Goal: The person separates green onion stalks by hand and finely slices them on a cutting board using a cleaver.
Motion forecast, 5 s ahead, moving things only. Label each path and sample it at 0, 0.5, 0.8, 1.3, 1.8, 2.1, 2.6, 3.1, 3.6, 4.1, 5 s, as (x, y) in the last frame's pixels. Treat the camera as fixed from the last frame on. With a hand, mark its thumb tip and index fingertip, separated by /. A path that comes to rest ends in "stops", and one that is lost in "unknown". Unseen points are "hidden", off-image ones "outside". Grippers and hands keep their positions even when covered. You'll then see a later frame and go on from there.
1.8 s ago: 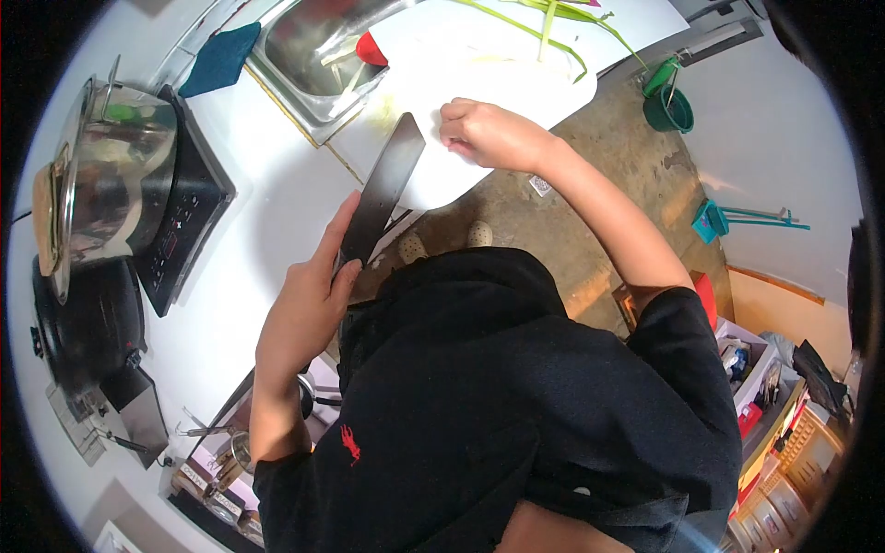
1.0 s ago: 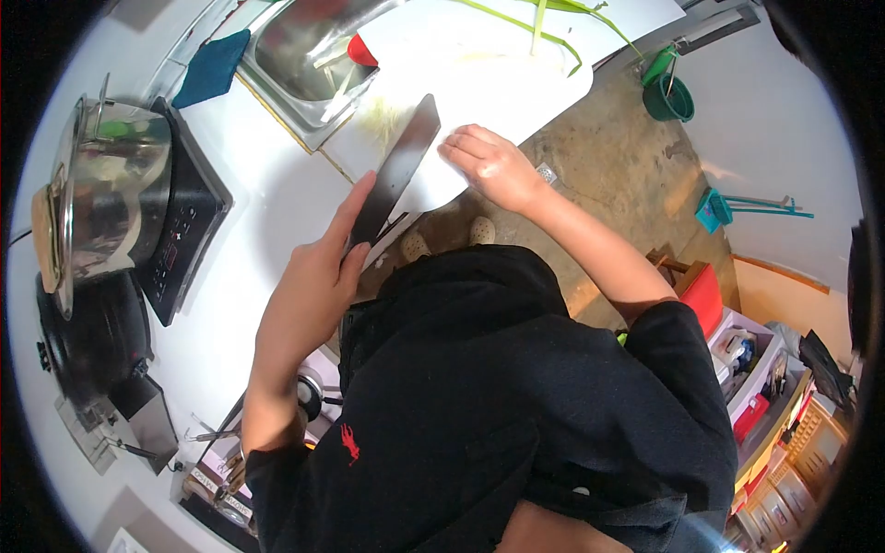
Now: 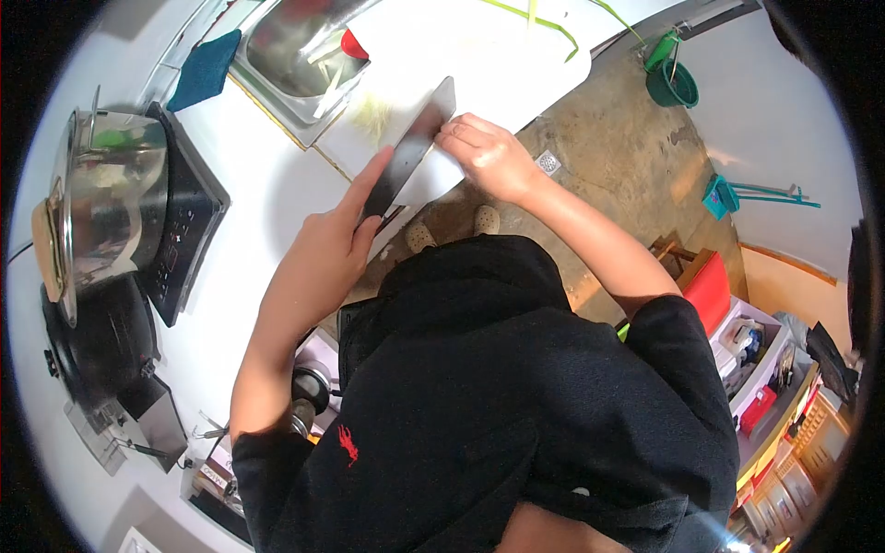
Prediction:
steel cleaver: (411, 148) (390, 171) (405, 162) (416, 143) (375, 196) (359, 141) (365, 118) (368, 123) (423, 122) (453, 88) (474, 103)
pale green onion stalk section: hidden hidden hidden hidden hidden hidden (489, 39) (466, 68) (452, 109) (457, 106) (482, 109)
left hand: (368, 231)/(378, 158) (353, 257)/(357, 179) (367, 238)/(370, 167) (378, 222)/(383, 154) (340, 280)/(338, 214) (348, 230)/(324, 166) (361, 195)/(335, 135) (359, 203)/(334, 141) (403, 212)/(389, 143) (431, 167)/(424, 99) (452, 184)/(448, 115)
right hand: (458, 153)/(440, 139) (458, 153)/(443, 139) (456, 151)/(443, 141) (455, 149)/(448, 141) (447, 146)/(438, 138) (435, 85)/(416, 77) (508, 44)/(501, 31) (486, 75)/(474, 66) (460, 114)/(457, 112) (463, 117)/(461, 112) (490, 116)/(487, 108)

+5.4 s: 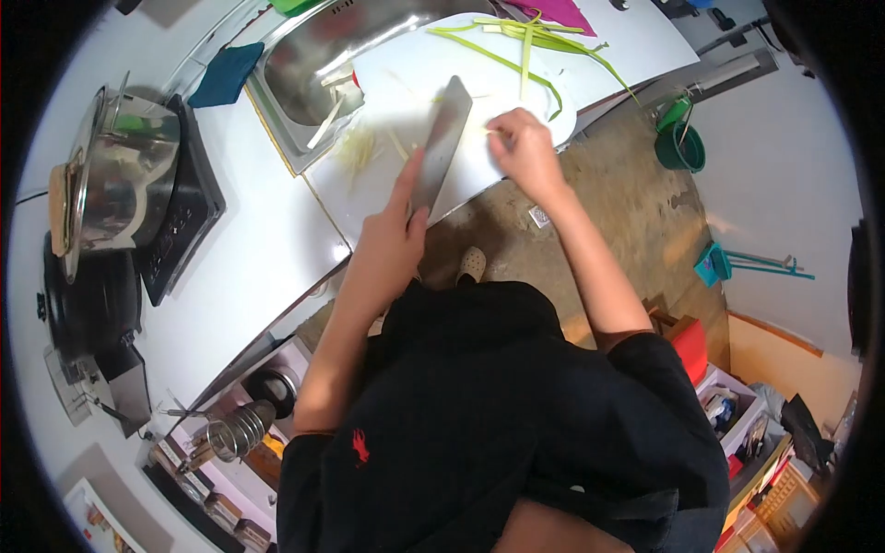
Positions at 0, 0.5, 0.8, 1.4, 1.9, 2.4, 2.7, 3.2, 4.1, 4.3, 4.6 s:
steel cleaver: (441, 147) (226, 153) (349, 173) (367, 179) (367, 180) (354, 189) (352, 190) (356, 184) (333, 209) stops
pale green onion stalk section: (487, 131) (395, 149) (434, 149) (414, 170) (413, 170) (410, 173) (410, 173) (410, 173) (402, 180) (400, 179) (403, 169)
left hand: (425, 209)/(413, 149) (259, 234)/(248, 202) (313, 231)/(303, 175) (313, 209)/(355, 159) (310, 213)/(354, 163) (297, 225)/(339, 171) (295, 225)/(334, 171) (297, 217)/(337, 167) (280, 244)/(314, 190) (274, 255)/(306, 199) (281, 253)/(310, 196)
right hand: (494, 137)/(488, 126) (416, 155)/(415, 151) (440, 169)/(436, 165) (425, 185)/(417, 174) (429, 183)/(417, 172) (428, 182)/(417, 171) (424, 184)/(417, 176) (422, 182)/(418, 176) (418, 176)/(418, 172) stops

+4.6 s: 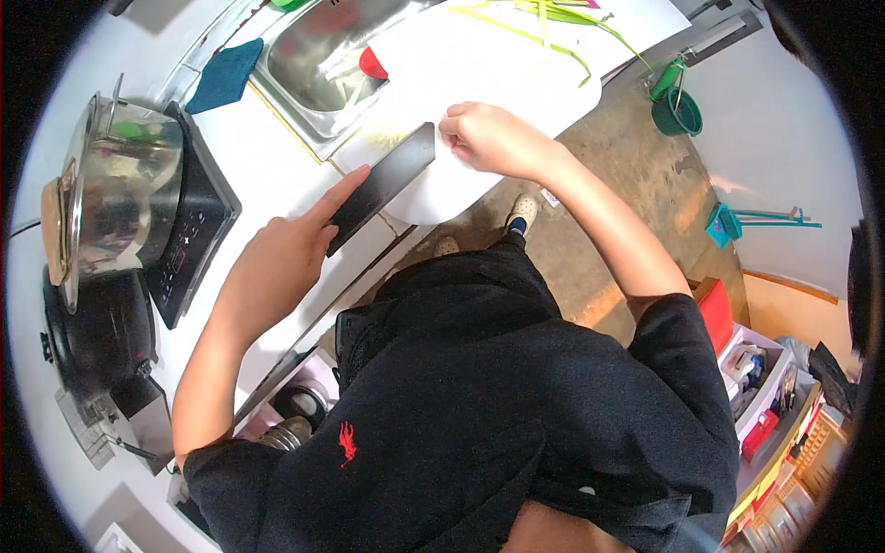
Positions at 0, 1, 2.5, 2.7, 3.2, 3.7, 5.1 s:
steel cleaver: (384, 182) (406, 172) (393, 200) (391, 180) (433, 153) (425, 154) (420, 159)
pale green onion stalk section: (445, 141) (454, 149) (448, 157) (442, 159) (443, 162) (444, 161) (455, 152)
left hand: (327, 236)/(358, 167) (356, 223)/(380, 154) (344, 259)/(361, 189) (345, 243)/(360, 171) (375, 218)/(405, 149) (372, 220)/(396, 147) (385, 232)/(389, 166)
right hand: (457, 143)/(460, 140) (460, 155)/(463, 150) (465, 168)/(457, 163) (461, 171)/(449, 162) (455, 172)/(448, 164) (459, 171)/(453, 163) (466, 170)/(461, 162)

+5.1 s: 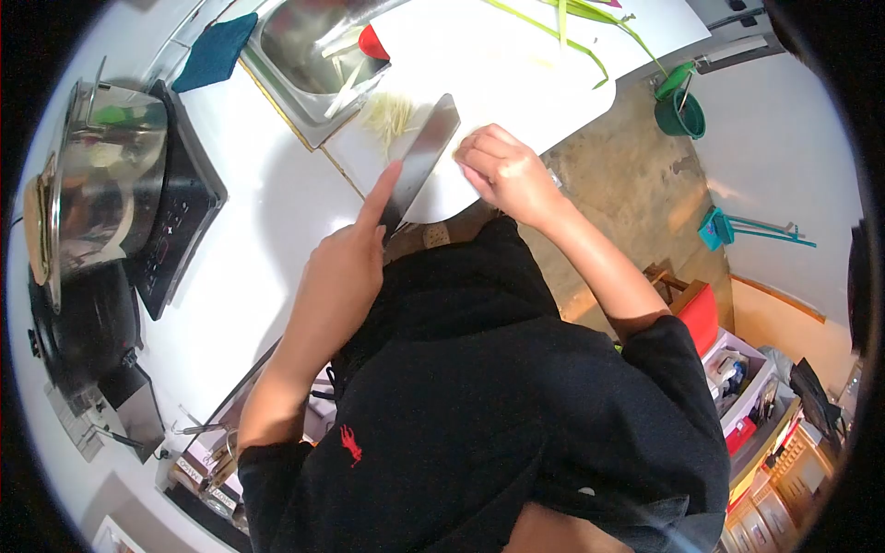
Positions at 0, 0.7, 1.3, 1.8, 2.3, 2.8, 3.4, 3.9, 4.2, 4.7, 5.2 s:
steel cleaver: (420, 158) (424, 149) (416, 133) (459, 108) (449, 116) (387, 152) (390, 135) (334, 111) (364, 109) (386, 84) (313, 152)
pale green onion stalk section: (458, 149) (435, 152) (436, 144) (437, 148) (439, 150) (442, 152) (479, 105) (458, 116) stops
left hand: (379, 234)/(386, 164) (362, 235)/(389, 164) (364, 207)/(386, 135) (400, 185)/(429, 119) (395, 192)/(421, 121) (352, 226)/(358, 152) (361, 201)/(362, 131) (330, 192)/(309, 123) (346, 206)/(340, 133) (338, 174)/(355, 106) (306, 236)/(277, 170)
right hand: (468, 168)/(463, 160) (446, 162)/(441, 154) (447, 161)/(443, 153) (450, 160)/(446, 152) (450, 161)/(450, 154) (452, 163)/(444, 154) (500, 116)/(488, 109) (471, 115)/(460, 107) (475, 120)/(464, 113) (468, 80)/(456, 66) (425, 91)/(394, 95)

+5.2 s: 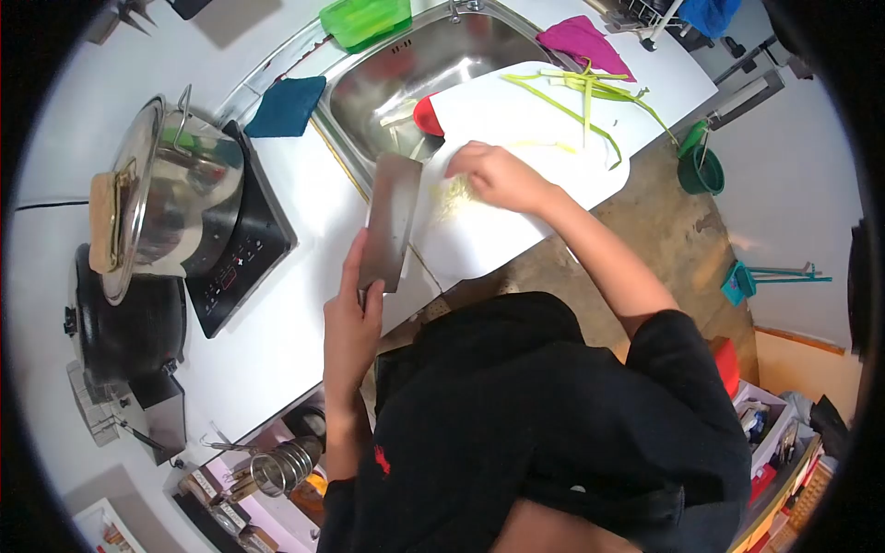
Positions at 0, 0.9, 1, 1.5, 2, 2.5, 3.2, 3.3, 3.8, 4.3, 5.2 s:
steel cleaver: (390, 221) (490, 196) (492, 195) (488, 205) (501, 190) (462, 219) (465, 218) (465, 218) (464, 220) (485, 197) (499, 194)
left hand: (379, 287)/(360, 231) (446, 251)/(468, 193) (447, 247)/(473, 190) (444, 257)/(469, 199) (457, 243)/(481, 186) (426, 273)/(437, 213) (429, 272)/(441, 213) (429, 274)/(441, 215) (428, 275)/(438, 217) (438, 253)/(462, 196) (445, 250)/(474, 198)
right hand: (476, 176)/(452, 177) (507, 205)/(506, 202) (506, 205)/(506, 201) (508, 204)/(507, 199) (505, 203)/(507, 200) (508, 204)/(504, 200) (508, 207)/(505, 202) stops

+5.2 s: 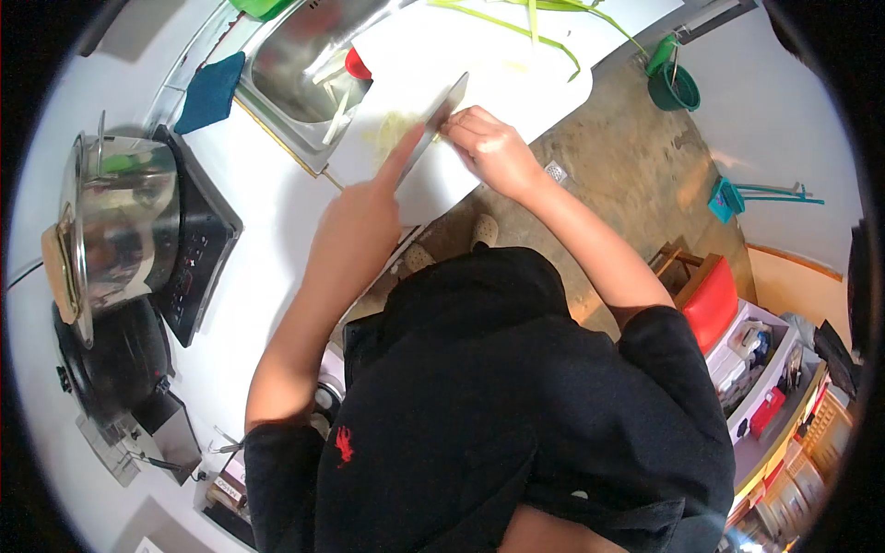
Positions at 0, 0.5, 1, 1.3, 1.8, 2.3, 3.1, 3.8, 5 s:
steel cleaver: (434, 123) (433, 122) (438, 129) (474, 75) (424, 126) (467, 71) (448, 94) (463, 80) (442, 116)
left hand: (384, 198)/(406, 133) (391, 195)/(408, 122) (390, 223)/(418, 148) (430, 156)/(454, 86) (386, 199)/(397, 132) (421, 153)/(445, 88) (410, 189)/(427, 121) (421, 164)/(438, 92) (409, 190)/(417, 123)

